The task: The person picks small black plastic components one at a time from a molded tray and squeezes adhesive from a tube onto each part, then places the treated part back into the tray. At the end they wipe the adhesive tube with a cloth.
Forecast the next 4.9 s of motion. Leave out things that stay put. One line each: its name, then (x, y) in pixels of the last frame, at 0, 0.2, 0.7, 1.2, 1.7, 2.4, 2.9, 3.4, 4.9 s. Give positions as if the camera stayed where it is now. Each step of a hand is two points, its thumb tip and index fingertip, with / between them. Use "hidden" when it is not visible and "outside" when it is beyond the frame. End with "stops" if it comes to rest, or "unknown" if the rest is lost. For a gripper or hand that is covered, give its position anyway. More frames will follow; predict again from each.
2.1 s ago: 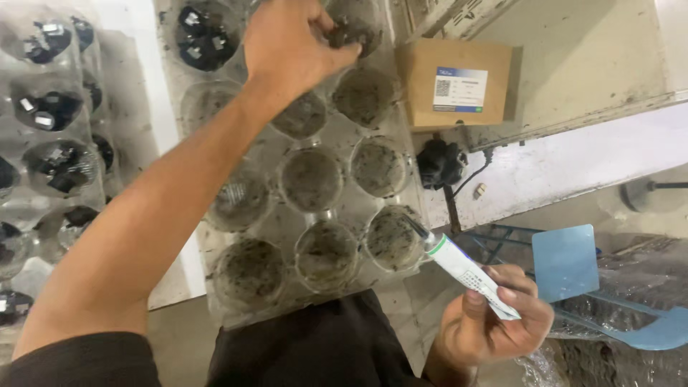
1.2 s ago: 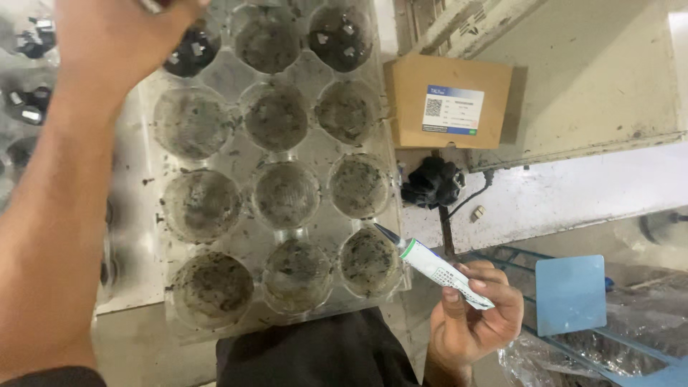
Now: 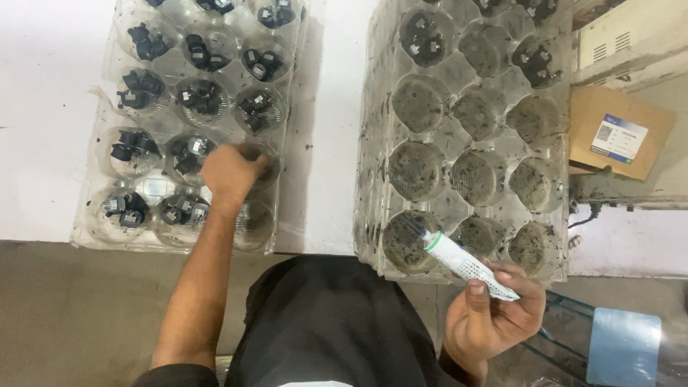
white adhesive tube with black nozzle: (462, 261) (447, 258) (422, 285) (420, 292) (423, 292) (433, 283) (432, 279) (450, 272) (576, 244)
small black plastic component: (254, 159) (251, 155) (325, 236) (339, 244) (344, 244) (354, 246) (364, 243) (392, 230) hidden
left hand: (267, 156)/(253, 151) (261, 158)/(255, 145) (340, 246)/(322, 200) (344, 258)/(348, 214) (353, 262)/(353, 212) (360, 262)/(361, 219) (361, 262)/(373, 229) (374, 244)/(396, 224) (294, 59)/(282, 55)
right hand: (479, 278)/(499, 276) (467, 278)/(486, 266) (440, 300)/(470, 302) (432, 301)/(464, 312) (433, 302)/(466, 313) (447, 294)/(478, 308) (444, 288)/(475, 302) (463, 284)/(496, 295) (600, 259)/(620, 264)

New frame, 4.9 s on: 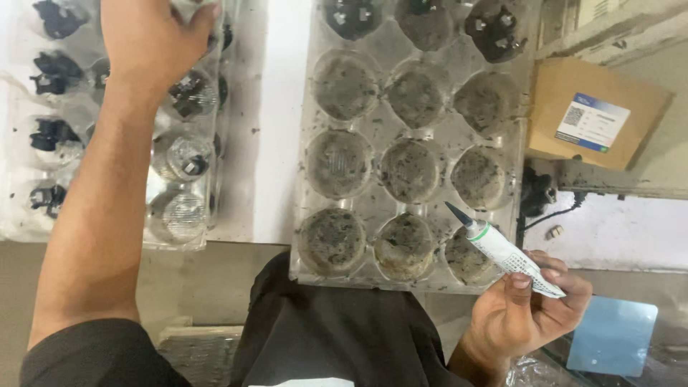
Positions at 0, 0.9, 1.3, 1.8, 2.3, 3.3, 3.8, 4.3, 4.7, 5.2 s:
white adhesive tube with black nozzle: (503, 253) (319, 268) (313, 315) (293, 320) (291, 317) (298, 316) (309, 312) (426, 308) (509, 294) (543, 277)
small black plastic component: (195, 166) (185, 172) (193, 268) (204, 266) (213, 264) (234, 276) (240, 272) (284, 173) (417, 27) (433, 29)
left hand: (190, 36)/(177, 32) (188, 182)/(180, 154) (209, 288)/(190, 242) (211, 284)/(200, 242) (221, 287)/(211, 239) (229, 298)/(245, 254) (230, 293)/(256, 251) (294, 192)/(282, 156) (408, 50)/(410, 14) (419, 46)/(440, 11)
right hand: (523, 272)/(548, 278) (345, 285)/(361, 267) (328, 326)/(360, 339) (306, 334)/(333, 351) (309, 319)/(319, 347) (306, 326)/(337, 347) (319, 315)/(342, 342) (430, 324)/(466, 343) (524, 310)/(553, 327) (556, 292)/(588, 303)

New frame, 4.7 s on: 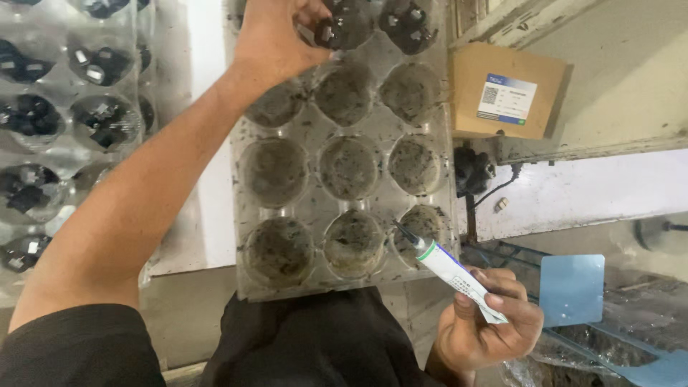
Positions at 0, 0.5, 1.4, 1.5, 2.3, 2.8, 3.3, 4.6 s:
white adhesive tube with black nozzle: (451, 273) (479, 251) (359, 264) (340, 272) (261, 281) (247, 325) (231, 343) (216, 331)
small black plastic component: (328, 32) (349, 32) stops
small black plastic component: (50, 252) (50, 252) (50, 252) (50, 252) (36, 261) (68, 320) (92, 314) (126, 297)
left hand: (326, 54)/(320, 20) (340, 50)/(353, 14) (42, 186)/(16, 172) (37, 200)/(4, 184) (59, 266)/(31, 253) (102, 331)/(43, 287) (115, 326)/(72, 290) (138, 320)/(119, 269)
right hand: (465, 286)/(493, 297) (492, 263)/(520, 268) (371, 279)/(401, 281) (352, 286)/(382, 287) (274, 293)/(298, 283) (255, 340)/(293, 335) (242, 352)/(273, 362) (230, 332)/(254, 353)

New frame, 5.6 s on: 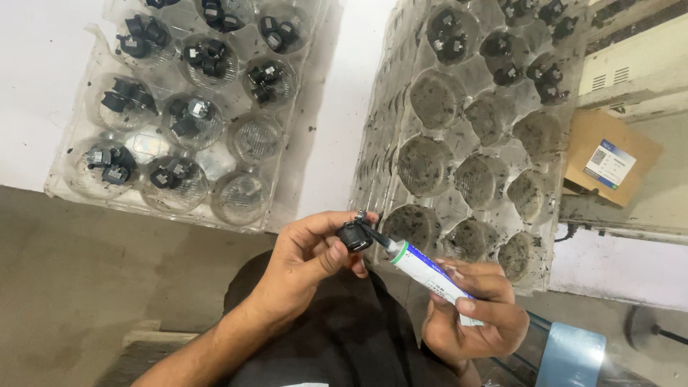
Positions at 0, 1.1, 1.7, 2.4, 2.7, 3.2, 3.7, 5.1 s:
white adhesive tube with black nozzle: (428, 274) (600, 305) (596, 287) (453, 262) (439, 262) (419, 276) (413, 277) (436, 285)
small black plastic component: (356, 234) (492, 57) (500, 65) stops
small black plastic component: (182, 169) hidden hidden (179, 173) (184, 171) (280, 211) (316, 234) (336, 236)
left hand: (342, 246)/(363, 219) (481, 73)/(472, 49) (411, 45)/(396, 29) (181, 185)/(164, 160) (197, 174)/(176, 158) (289, 228)/(270, 174) (322, 244)/(321, 199) (344, 257)/(343, 210)
right hand: (438, 276)/(471, 295) (610, 319)/(636, 329) (605, 299)/(632, 310) (467, 276)/(498, 274) (455, 273)/(482, 272) (436, 295)/(469, 279) (427, 284)/(464, 295) (444, 295)/(482, 308)

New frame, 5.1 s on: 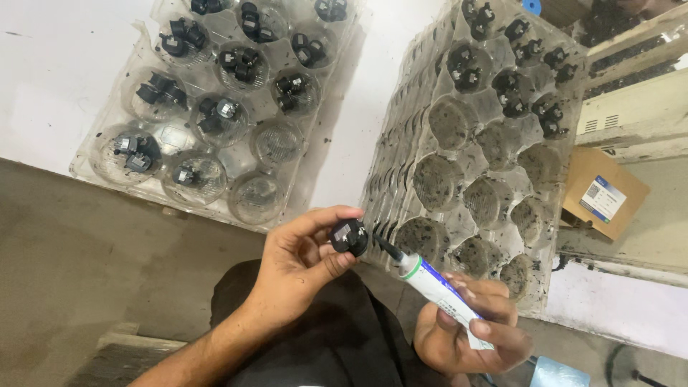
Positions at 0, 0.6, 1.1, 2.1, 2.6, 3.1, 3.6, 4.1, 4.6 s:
white adhesive tube with black nozzle: (439, 291) (424, 279) (437, 271) (571, 299) (550, 274) (494, 271) (487, 297) (500, 315) (495, 310)
small black plastic component: (348, 236) (353, 237) (364, 229) (447, 110) stops
small black plastic component: (187, 175) (187, 175) (187, 175) (187, 175) (187, 174) (187, 173) (399, 224) (429, 245) (431, 244)
left hand: (352, 258)/(356, 214) (348, 254)/(362, 220) (359, 242)/(374, 213) (433, 117)/(446, 96) (201, 157)/(195, 143) (198, 177)/(184, 165) (395, 242)/(388, 196) (424, 259)/(436, 222) (426, 264)/(438, 223)
right hand: (446, 302)/(481, 316) (431, 285)/(463, 298) (451, 281)/(485, 293) (584, 315)/(610, 328) (573, 284)/(590, 294) (511, 281)/(537, 280) (496, 317)/(531, 319) (510, 324)/(546, 341) (502, 312)/(542, 336)

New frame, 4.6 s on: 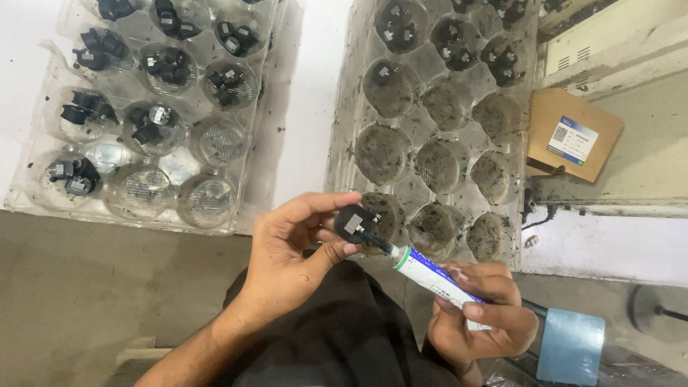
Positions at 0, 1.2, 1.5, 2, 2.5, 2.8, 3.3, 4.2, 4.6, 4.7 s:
white adhesive tube with black nozzle: (433, 279) (437, 274) (438, 270) (441, 266) (487, 265) (484, 262) (486, 243) (431, 218) (398, 243) (399, 252)
small black plastic component: (353, 223) (368, 235) (364, 232) (364, 227) (365, 120) (379, 99) stops
small black plastic component: (77, 186) (77, 186) (77, 186) (77, 186) (77, 186) (77, 186) (77, 186) (74, 189) (212, 164) (264, 181)
left hand: (352, 244)/(356, 198) (365, 250)/(376, 216) (360, 247)/(371, 215) (352, 237)/(373, 213) (371, 135)/(361, 107) (386, 109)/(362, 97) (266, 95)/(254, 79) (89, 186)/(55, 187) (216, 189)/(204, 141) (266, 200)/(250, 143)
right hand: (441, 280)/(480, 299) (450, 279)/(488, 295) (447, 271)/(483, 290) (445, 269)/(482, 280) (500, 273)/(528, 288) (497, 273)/(524, 282) (500, 250)/(524, 258) (445, 224)/(469, 222) (411, 256)/(438, 245) (408, 261)/(443, 262)

